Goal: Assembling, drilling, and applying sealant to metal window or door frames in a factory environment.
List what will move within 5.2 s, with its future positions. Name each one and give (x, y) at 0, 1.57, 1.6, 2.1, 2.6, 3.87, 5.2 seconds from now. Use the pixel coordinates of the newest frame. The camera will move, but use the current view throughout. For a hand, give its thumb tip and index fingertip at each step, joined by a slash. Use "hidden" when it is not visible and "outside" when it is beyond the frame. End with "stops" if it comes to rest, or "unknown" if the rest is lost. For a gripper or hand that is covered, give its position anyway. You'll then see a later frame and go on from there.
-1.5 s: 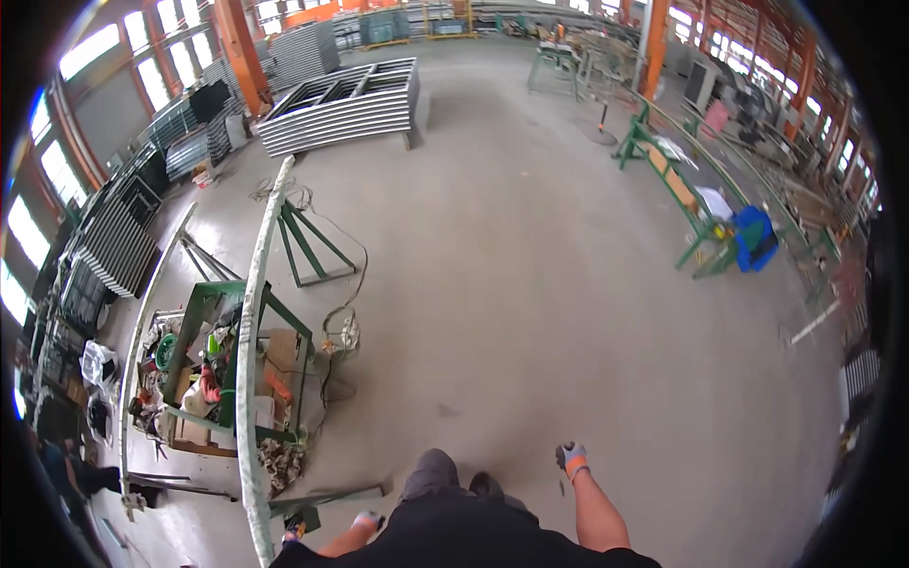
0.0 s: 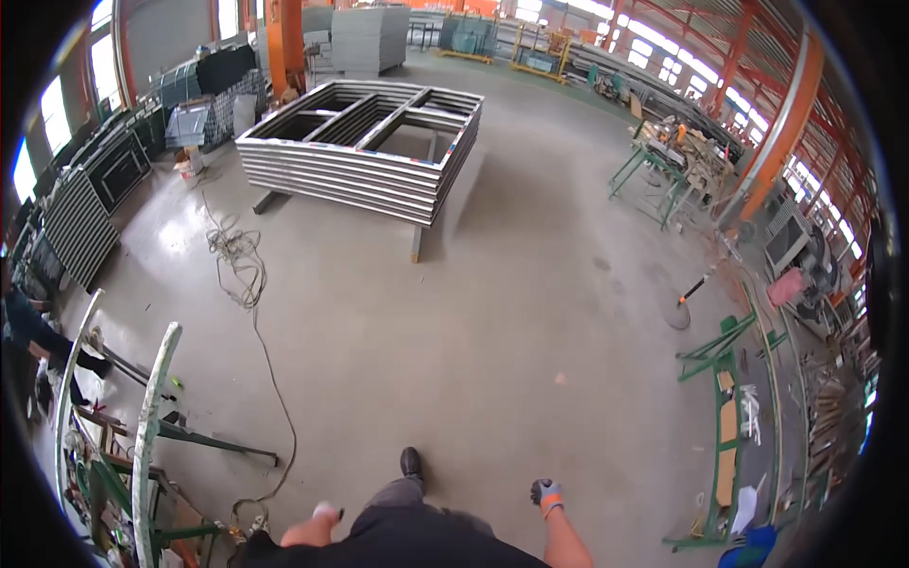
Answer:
large window frame with printed protective tape: (366, 118) (366, 118) (366, 118) (383, 109) (378, 116) (331, 120) (102, 428)
left hand: (345, 512)/(339, 513) (435, 147)/(430, 150) (437, 147)/(431, 150) (442, 143)/(432, 146) (445, 154)/(438, 158) (361, 223)/(361, 224) outside
right hand: (541, 481)/(539, 485) (489, 167)/(491, 169) (486, 163)/(488, 165) (456, 125)/(451, 126) (457, 127)/(452, 130) (421, 161)/(407, 165) (220, 462)/(212, 461)

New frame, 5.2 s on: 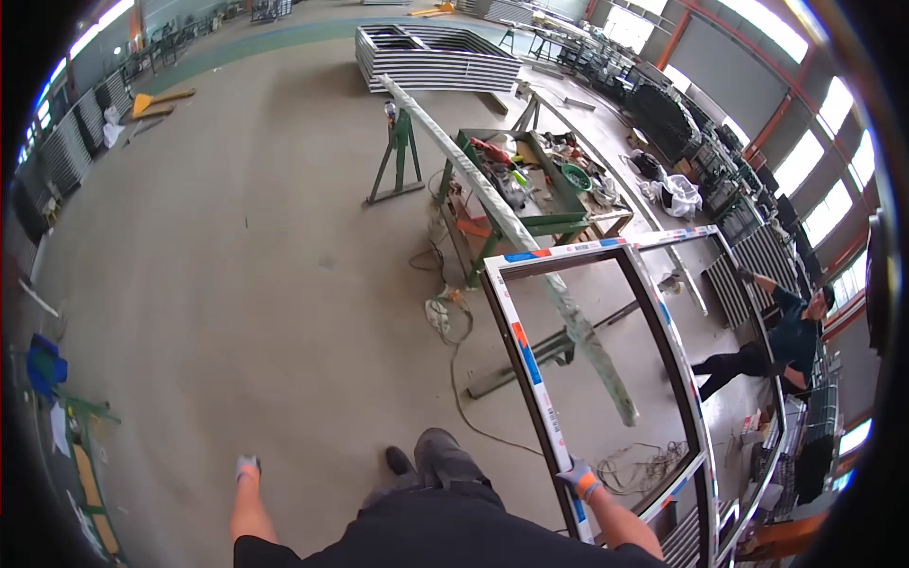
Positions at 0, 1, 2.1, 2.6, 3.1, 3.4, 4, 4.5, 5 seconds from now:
large window frame with printed protective tape: (668, 362) (530, 128) (479, 77) (618, 224) stops
left hand: (258, 461)/(259, 464) (240, 207)/(239, 209) (352, 30)/(355, 26) outside outside outside outside unknown
right hand: (553, 476)/(559, 460) (411, 171)/(420, 173) (381, 109)/(394, 111) (265, 211)/(258, 223) (176, 238)/(177, 244) (197, 312)/(195, 323) (220, 382)/(220, 391) (289, 490)/(283, 499) outside

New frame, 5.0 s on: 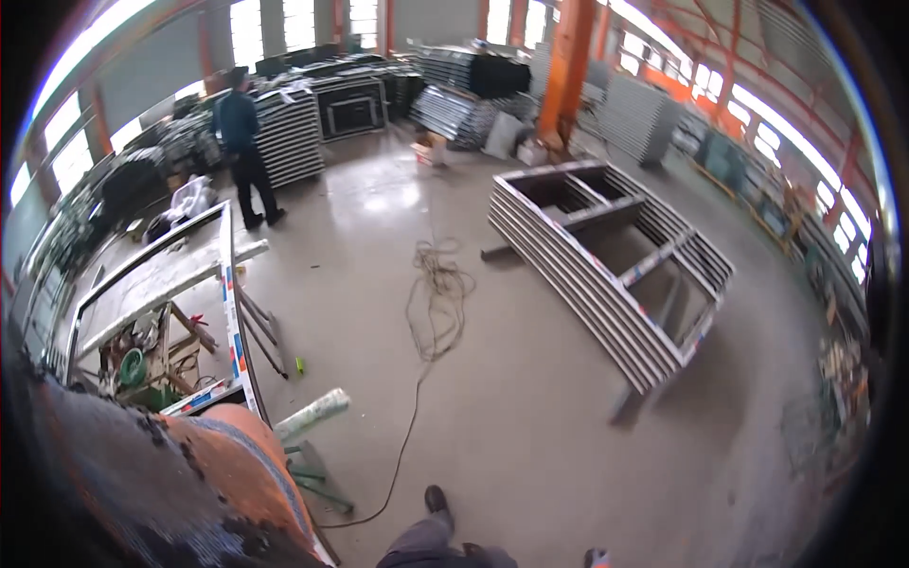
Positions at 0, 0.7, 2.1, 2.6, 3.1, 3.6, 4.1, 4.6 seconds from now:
right hand: (596, 533)/(603, 532) (551, 384)/(550, 381) (355, 183)/(357, 180) (290, 173)/(290, 174) (215, 188)/(212, 190) (201, 239)/(199, 241) (198, 260)/(196, 261) (168, 260)/(168, 260)

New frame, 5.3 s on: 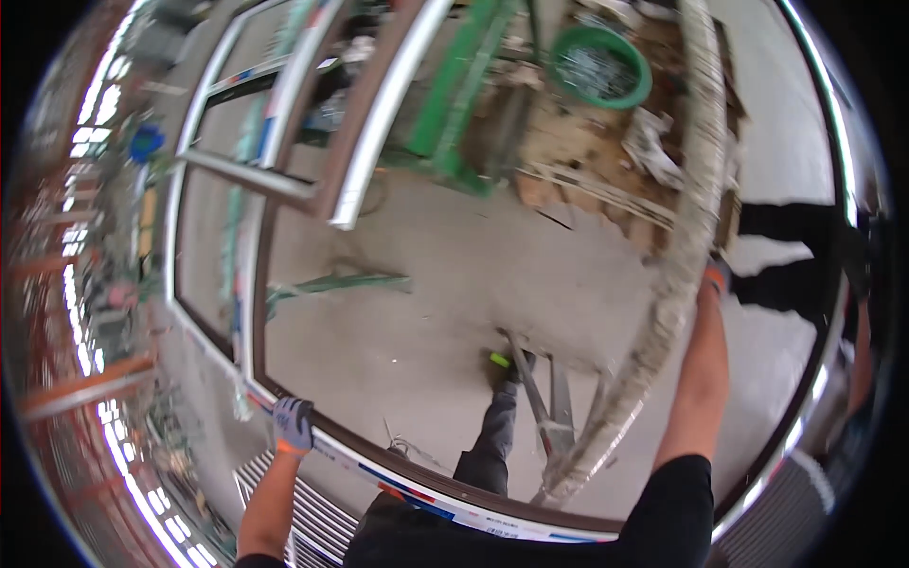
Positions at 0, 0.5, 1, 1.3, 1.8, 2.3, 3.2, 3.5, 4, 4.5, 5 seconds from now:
small brown window sash: (291, 85) (291, 85) (291, 85) (291, 85) (291, 85) (291, 85) (240, 109) (225, 132) (190, 246) (181, 266) (190, 268)
caulking gun with red handle: hidden (691, 311) (715, 532) outside outside (515, 543) (392, 557) (324, 541) (306, 543) (306, 499) (333, 475)
left hand: (312, 416)/(313, 405) (305, 424)/(307, 414) (306, 439)/(302, 426) outside/(307, 567) outside outside (221, 226)/(213, 191) (198, 234)/(196, 223) (191, 344)/(186, 333) (189, 357)/(183, 341) (194, 339)/(195, 332)
right hand: (711, 252)/(721, 252) (745, 313)/(745, 316) unknown

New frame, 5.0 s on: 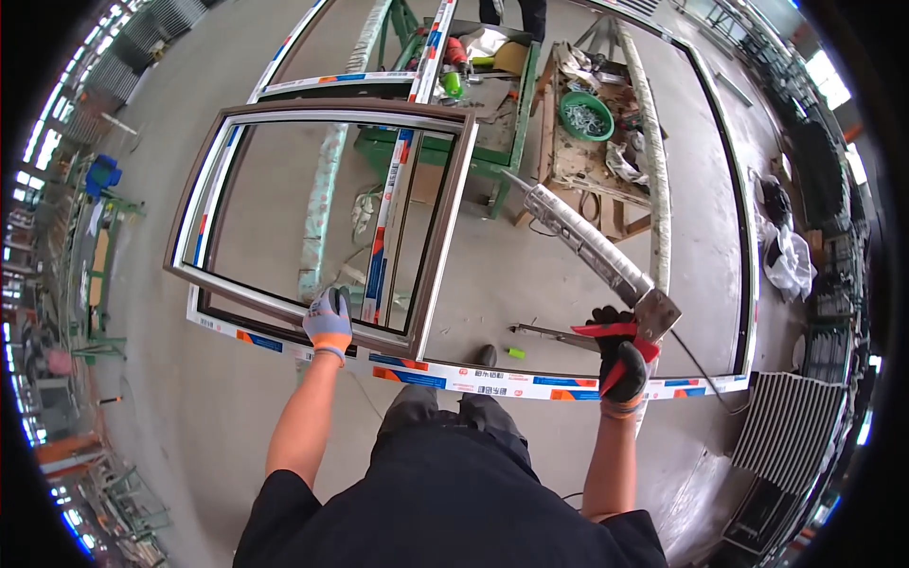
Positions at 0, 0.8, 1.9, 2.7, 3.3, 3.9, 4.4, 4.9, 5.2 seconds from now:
caulking gun with red handle: (618, 274) (578, 132) (544, 105) (543, 106) (543, 109) (550, 118) (553, 122) (558, 140) (559, 160)
right hand: (626, 348)/(627, 311) (612, 175)/(594, 168) (584, 136)/(575, 126) (578, 135)/(567, 126) (580, 139)/(569, 130) (582, 152)/(573, 142) (585, 159)/(577, 149) (596, 173)/(576, 176) (602, 201)/(584, 198)

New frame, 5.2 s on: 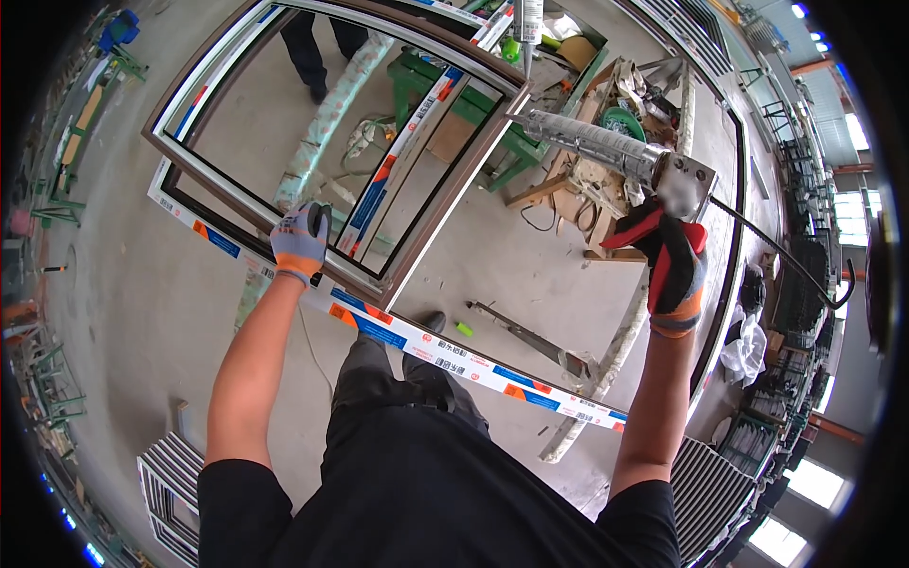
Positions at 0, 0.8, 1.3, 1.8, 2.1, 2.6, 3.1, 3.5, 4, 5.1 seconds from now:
caulking gun with red handle: (642, 162) (593, 264) (530, 349) (462, 425) (419, 453) (323, 500) (278, 481) (257, 421) (266, 386) (271, 383)
left hand: (321, 217)/(312, 206) (316, 217)/(307, 205) (353, 280)/(347, 239) (415, 392)/(440, 350) (388, 400)/(413, 379) (323, 458)/(339, 474) (284, 452)/(292, 455) (277, 389)/(291, 400) (295, 356)/(304, 362) (299, 339)/(310, 346)
right hand: (669, 220)/(648, 209) (615, 343)/(603, 315) (535, 447)/(552, 401) (457, 522)/(497, 475) (388, 545)/(435, 504) (276, 536)/(314, 517) (226, 515)/(262, 507) (189, 450)/(209, 444) (172, 406)/(218, 414) (181, 426)/(204, 426)

